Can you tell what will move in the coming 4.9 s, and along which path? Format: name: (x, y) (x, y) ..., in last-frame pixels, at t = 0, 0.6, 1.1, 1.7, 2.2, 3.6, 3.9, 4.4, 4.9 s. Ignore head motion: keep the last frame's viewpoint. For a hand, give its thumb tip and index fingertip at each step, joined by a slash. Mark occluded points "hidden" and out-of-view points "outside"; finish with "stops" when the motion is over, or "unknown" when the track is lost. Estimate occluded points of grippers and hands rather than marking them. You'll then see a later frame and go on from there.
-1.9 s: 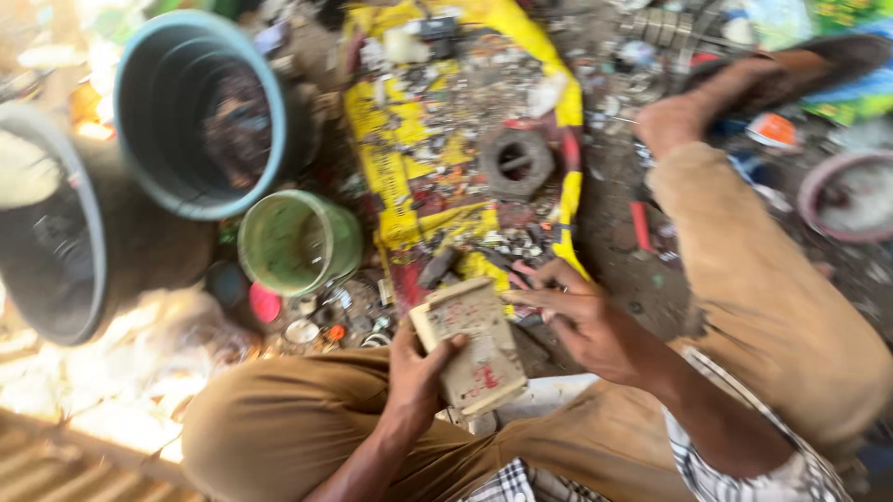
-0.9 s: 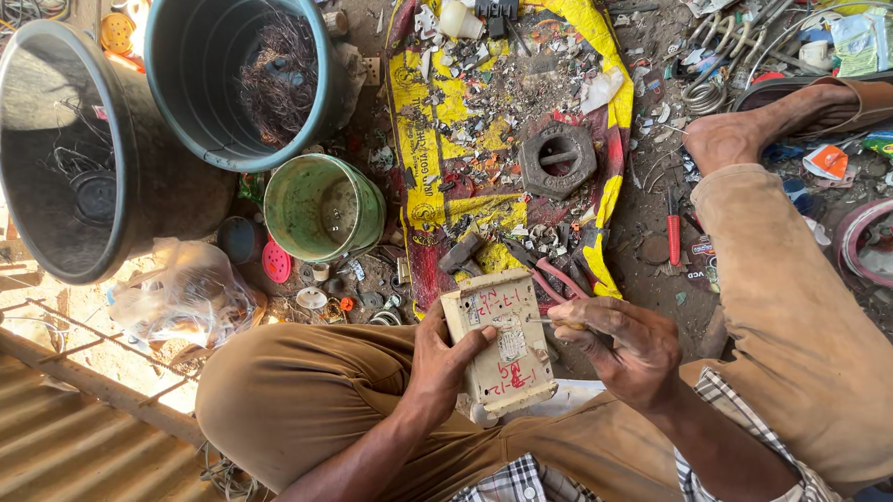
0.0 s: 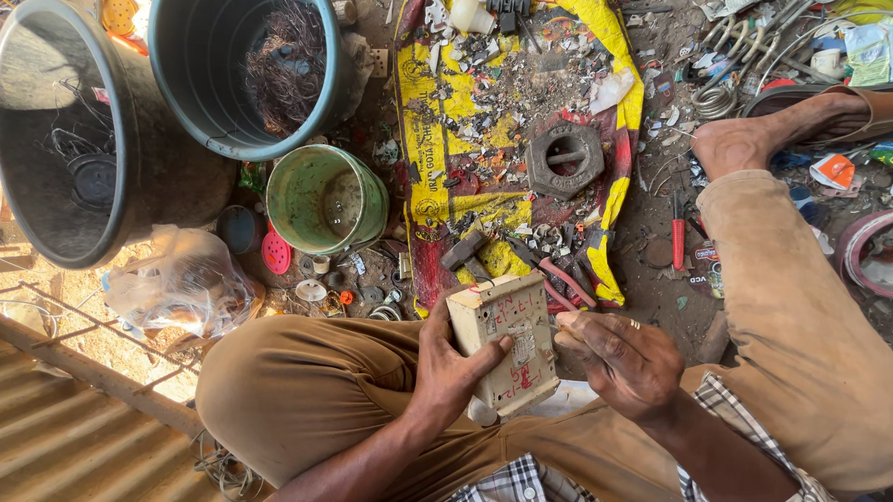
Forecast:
right hand: (581, 339)/(578, 316) (558, 352)/(562, 332) (570, 349)/(557, 326) (572, 344)/(565, 319) (571, 340)/(570, 318) (594, 340)/(577, 310) (579, 347)/(574, 321) (576, 344)/(565, 317) (567, 348)/(560, 323)

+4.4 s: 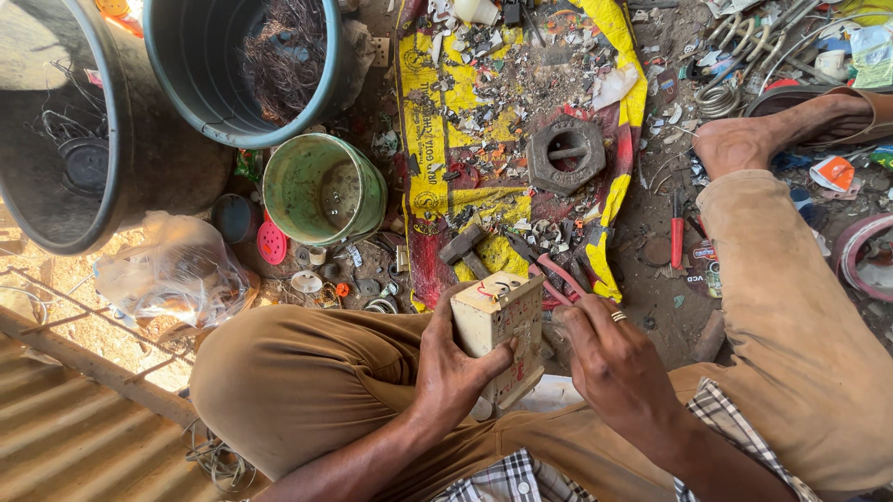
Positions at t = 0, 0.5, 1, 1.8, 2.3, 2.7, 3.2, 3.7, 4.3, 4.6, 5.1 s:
cream box casing: (495, 336) (495, 338) (493, 335) (502, 343) (504, 339) (505, 334) (510, 334) (533, 372) (532, 369) (529, 365) (512, 335)
cream cover plate with red writing: (519, 344) (518, 345) (517, 341) (515, 342) (512, 338) (512, 333) (519, 333) (561, 322) (578, 311) (588, 315) (577, 324)
small circuit board with wires: hidden hidden hidden hidden hidden hidden hidden (521, 367) (531, 351) (534, 348) (520, 341)
thin screwdriver: (553, 321) (550, 324) (558, 336) (570, 357) (581, 373) (591, 388) (605, 408) (669, 382) (693, 375) (704, 381) (696, 409)
left hand: (508, 348)/(482, 287) (508, 344)/(484, 289) (508, 340)/(478, 285) (506, 336)/(486, 300) (501, 328)/(488, 299) (496, 321)/(479, 282) (463, 320)/(478, 275) (524, 353)/(515, 293) (520, 340)/(506, 295) (518, 335)/(499, 292) (499, 315)/(476, 282)
right hand: (577, 342)/(566, 315) (568, 346)/(562, 321) (572, 342)/(565, 317) (549, 327)/(548, 317) (743, 52)/(780, 16) (566, 370)/(553, 304) (571, 381)/(541, 331) (595, 353)/(596, 342) (627, 334)/(621, 311) (634, 339)/(629, 318) (624, 359)/(618, 342)

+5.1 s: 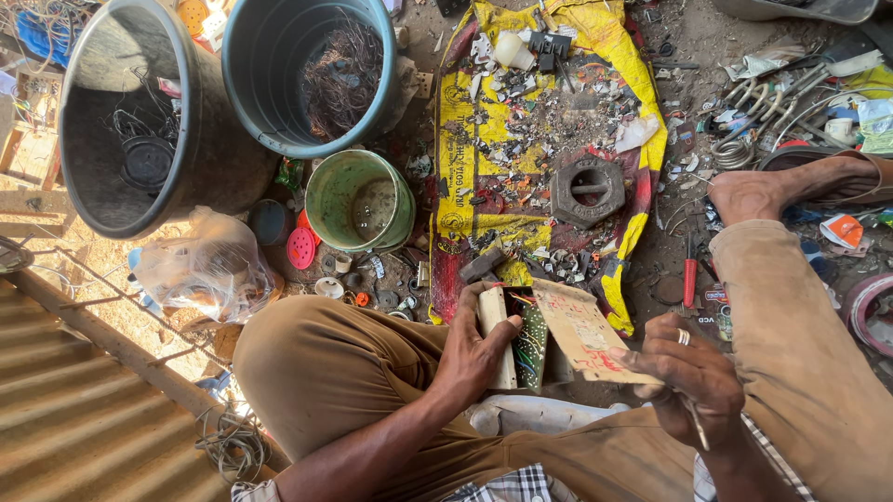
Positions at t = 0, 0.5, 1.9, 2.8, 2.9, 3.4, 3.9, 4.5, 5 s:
cream box casing: (523, 342) (527, 332) (514, 308) (524, 313) (525, 314) (532, 305) (527, 310) (504, 303) (512, 307)
cream cover plate with red writing: (589, 332) (714, 304) (617, 290) (619, 339) (620, 346) hidden hidden (532, 387) (581, 330)
small circuit board with wires: (530, 349) (620, 334) (587, 304) hidden hidden hidden hidden (549, 364) (563, 325)
thin screwdriver: (695, 420) (852, 384) hidden (543, 372) (546, 373) (537, 371) (530, 369) hidden hidden
left hand: (514, 320)/(494, 289) (521, 320)/(503, 282) (495, 336)/(483, 264) (517, 347)/(503, 277) (516, 348)/(504, 279) (534, 318)/(504, 272) (529, 313)/(508, 275) (483, 288)/(481, 264) (493, 293)/(487, 259)
right hand: (630, 368)/(626, 352) (818, 342)/(774, 355) (689, 279)/(689, 279) (531, 355)/(543, 348) (531, 354)/(545, 353) (529, 361)/(537, 352) (529, 361)/(533, 343) (566, 357)/(583, 366) (575, 310)/(589, 321)

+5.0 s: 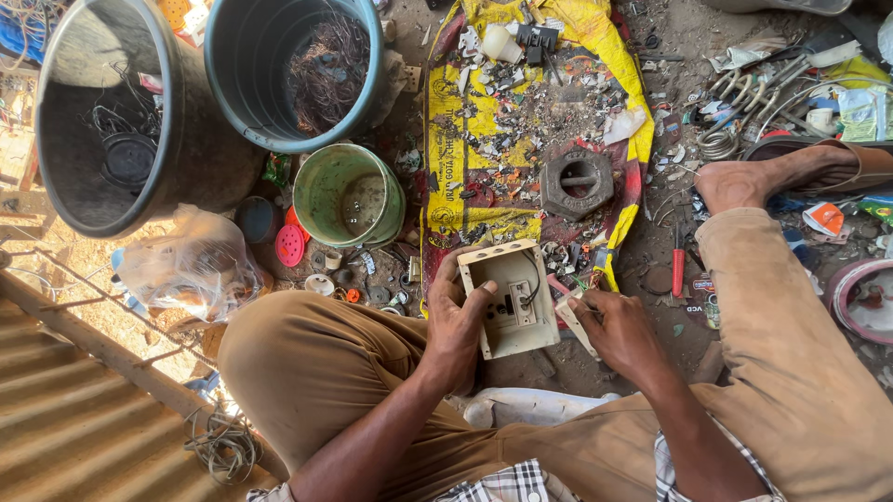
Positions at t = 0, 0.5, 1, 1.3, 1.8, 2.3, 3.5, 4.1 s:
cream box casing: (509, 298) (516, 304) (526, 305) (529, 302) (537, 358) (531, 348) (542, 343) (567, 336)
small circuit board with wires: (560, 315) (568, 282) (567, 275) (566, 271) (564, 262) stops
left hand: (491, 285)/(484, 251) (504, 291)/(485, 252) (506, 299)/(500, 258) (453, 276)/(510, 255) (536, 348)/(539, 296) (528, 338)/(529, 296) (513, 333)/(526, 277) (493, 319)/(516, 264)
right hand: (572, 301)/(585, 312) (580, 290)/(580, 275) (561, 339)/(550, 308) (561, 351)/(563, 297) (562, 353)/(557, 310) (550, 363)/(547, 329) (559, 353)/(561, 303) (567, 367)/(585, 306)

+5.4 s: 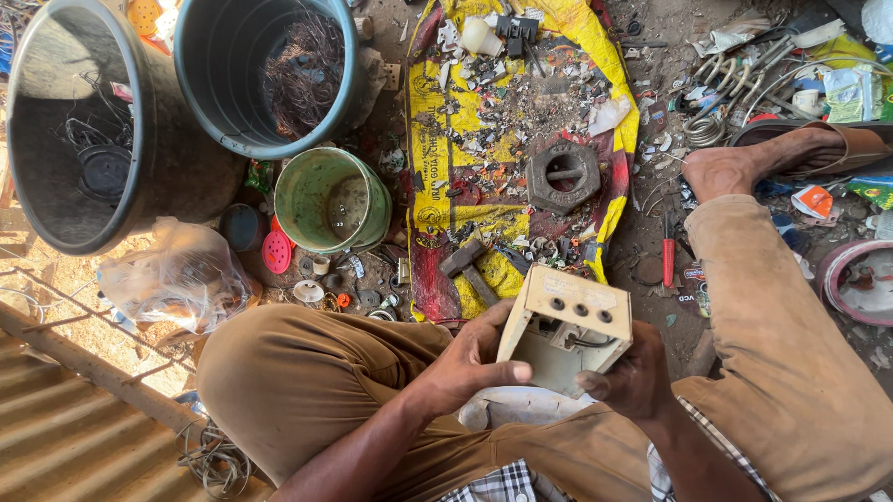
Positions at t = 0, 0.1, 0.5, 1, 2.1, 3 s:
cream box casing: (565, 332) (555, 332) (543, 337) (544, 339) (549, 335) (551, 319)
left hand: (528, 368)/(542, 300) (539, 370)/(536, 301) (531, 351)/(528, 307) (531, 355)/(529, 310) (527, 355)/(525, 305) (513, 331)/(517, 296)
right hand: (578, 379)/(578, 327) (563, 389)/(570, 324) (547, 398)/(560, 324) (548, 402)/(559, 324) (563, 395)/(565, 325) (576, 340)/(566, 318)

